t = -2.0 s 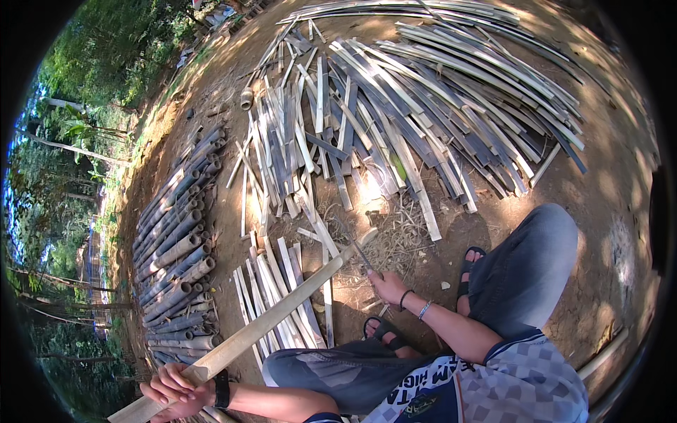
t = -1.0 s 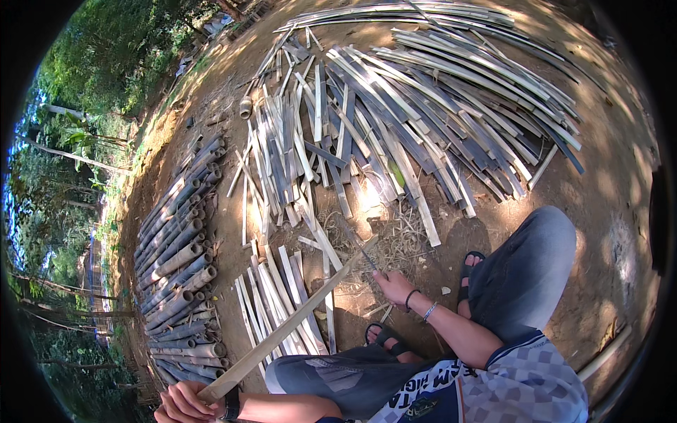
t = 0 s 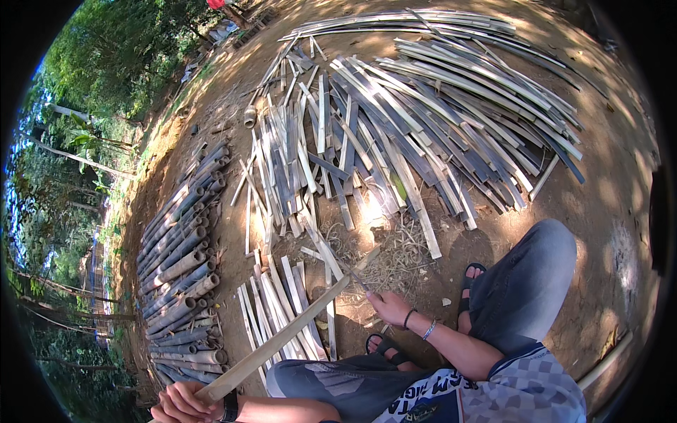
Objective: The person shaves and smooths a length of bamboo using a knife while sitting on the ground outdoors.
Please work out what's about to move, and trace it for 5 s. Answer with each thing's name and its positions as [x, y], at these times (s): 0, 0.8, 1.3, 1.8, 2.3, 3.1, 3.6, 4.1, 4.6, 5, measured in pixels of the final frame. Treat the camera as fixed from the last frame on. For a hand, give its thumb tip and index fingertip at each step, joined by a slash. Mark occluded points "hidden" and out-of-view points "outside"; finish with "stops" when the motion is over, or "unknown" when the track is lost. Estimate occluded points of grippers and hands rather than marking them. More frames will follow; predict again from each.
long pale bamboo slat: [281, 337] [280, 335] [283, 332] [282, 330] [278, 332] [236, 356] [195, 383] [205, 307] [211, 309] [209, 319]
long dark-bladed knife: [353, 274] [356, 269] [357, 271] [359, 267] [344, 274] [372, 264] [341, 214] [368, 141] [407, 127] [408, 133]
left hand: outside/[176, 421] outside/[174, 418] outside/[174, 417] outside/[173, 415] outside/[167, 410] [165, 413]/[170, 390] [187, 421]/[179, 394] [183, 362]/[177, 333] [174, 356]/[177, 330] [159, 351]/[172, 332]
right hand: [367, 293]/[380, 310] [370, 289]/[382, 306] [370, 293]/[385, 306] [374, 290]/[386, 302] [362, 304]/[375, 310] [382, 282]/[395, 298] [390, 252]/[407, 253] [407, 208]/[420, 214] [435, 197]/[447, 207] [433, 201]/[445, 209]

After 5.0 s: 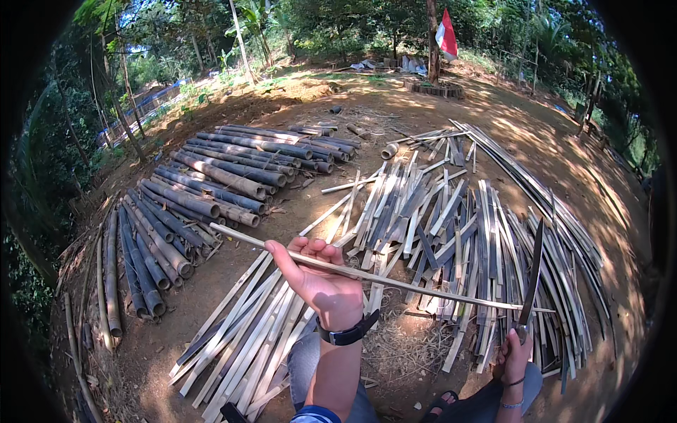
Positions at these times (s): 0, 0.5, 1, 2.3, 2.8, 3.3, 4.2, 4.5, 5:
long pale bamboo slat: [381, 280] [354, 268] [376, 258] [404, 254] [404, 253] [402, 253] [330, 348] [350, 320] [344, 350]
long dark-bladed knife: [532, 283] [510, 276] [424, 294] [419, 302] [422, 304] [419, 302] [394, 331] [407, 315] [350, 344]
left hand: [264, 245]/[300, 246] [275, 250]/[301, 246] [346, 242]/[354, 246] [366, 239]/[371, 243] [363, 241]/[369, 243] [361, 241]/[369, 243] [173, 378]/[213, 379] [253, 336]/[279, 314] [174, 414]/[189, 379]
right hand: [513, 329]/[511, 339] [499, 329]/[492, 338] [435, 365]/[422, 371] [429, 366]/[428, 378] [426, 367]/[424, 376] [427, 364]/[426, 375] [413, 381]/[415, 388] [416, 372]/[419, 374] [387, 392]/[395, 384]

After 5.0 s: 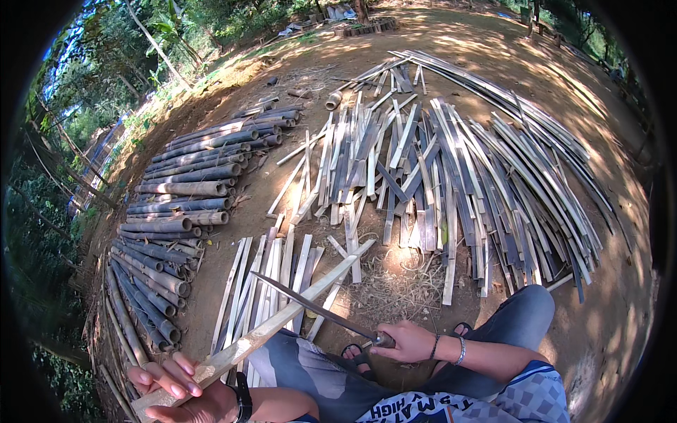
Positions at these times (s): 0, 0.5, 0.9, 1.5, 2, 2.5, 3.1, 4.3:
long pale bamboo slat: [273, 325] [267, 318] [280, 317] [291, 319] [290, 318] [287, 317] [286, 316] [306, 323]
long dark-bladed knife: [319, 310] [317, 293] [337, 288] [290, 326] [311, 301] [329, 284] [324, 289] [291, 326]
left hand: [143, 408]/[146, 379] [136, 405]/[152, 387] outside/[171, 412] outside outside/[177, 422] outside/[170, 416] outside/[165, 415] outside
right hand: [371, 350]/[380, 338] [354, 331]/[361, 338] [366, 324]/[373, 339] [359, 351]/[365, 352] [363, 335]/[368, 343] [365, 319]/[371, 331] [364, 323]/[372, 334] [363, 355]/[370, 355]

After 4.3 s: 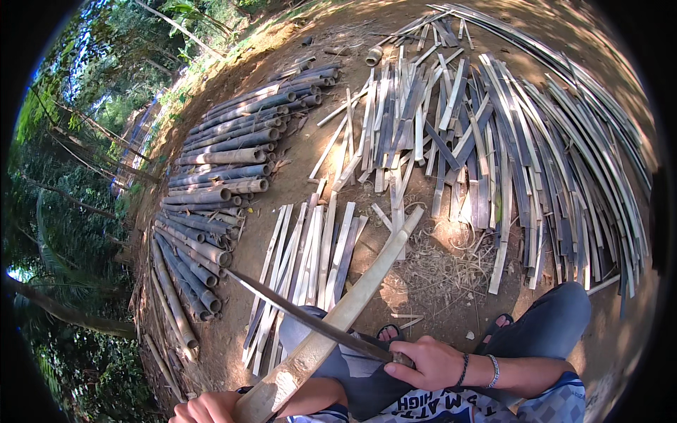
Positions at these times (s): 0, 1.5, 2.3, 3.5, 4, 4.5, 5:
long pale bamboo slat: [323, 339] [305, 320] [304, 313] [302, 310] [307, 310] stops
long dark-bladed knife: [315, 325] [359, 280] [369, 265] [379, 258] [397, 245] [388, 255] [399, 249]
left hand: outside outside/[159, 421] [153, 417]/[159, 405] [147, 413]/[153, 401] [149, 414]/[153, 399] [143, 407]/[148, 393] [148, 412]/[153, 398]
right hand: [389, 365]/[399, 359] [400, 323]/[403, 335] [401, 306]/[410, 326] [411, 291]/[421, 305] [414, 282]/[422, 299] [411, 287]/[422, 300] [416, 282]/[425, 301]

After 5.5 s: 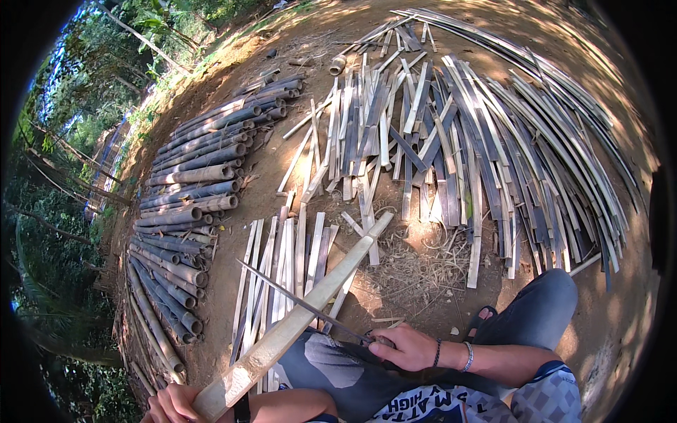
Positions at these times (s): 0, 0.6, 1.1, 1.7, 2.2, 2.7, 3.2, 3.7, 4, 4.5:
long pale bamboo slat: [286, 331] [304, 339] [303, 338] [303, 338] [302, 335] [303, 337] [300, 333] stops
long dark-bladed knife: [307, 306] [326, 293] [280, 354] [316, 307] [318, 301] [305, 322] [321, 296] [308, 315] [309, 314] [337, 288]
right hand: [372, 343]/[381, 346] [373, 348]/[383, 347] [367, 386]/[377, 377] [371, 357]/[383, 352] [371, 352]/[385, 348] [371, 357]/[384, 351] [373, 344]/[388, 343] [374, 350]/[390, 347] [374, 346]/[391, 344] [377, 330]/[390, 336]

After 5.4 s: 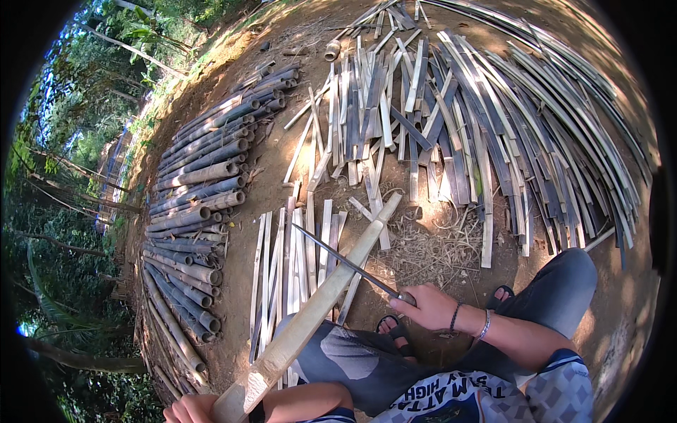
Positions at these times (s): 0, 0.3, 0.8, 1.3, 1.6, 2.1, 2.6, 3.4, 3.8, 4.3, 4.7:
long pale bamboo slat: [303, 325] [303, 323] [298, 327] [303, 323] [309, 321] [307, 323] [305, 320] [301, 309] [300, 311] [298, 309] [296, 307]
long dark-bladed knife: [352, 265] [354, 263] [357, 268] [323, 301] [371, 256] [372, 245] [366, 244] [349, 258] [350, 258] [353, 245] [357, 236]
left hand: outside outside outside outside outside outside outside outside outside outside outside/[143, 412]
right hand: [391, 308]/[405, 311] [392, 309]/[408, 311] [396, 306]/[414, 308] [387, 338]/[397, 337] [397, 301]/[406, 311] [397, 288]/[409, 302] [393, 287]/[407, 301] [389, 289]/[401, 300] [387, 289]/[402, 300] [388, 279]/[404, 294] [385, 269]/[398, 284]

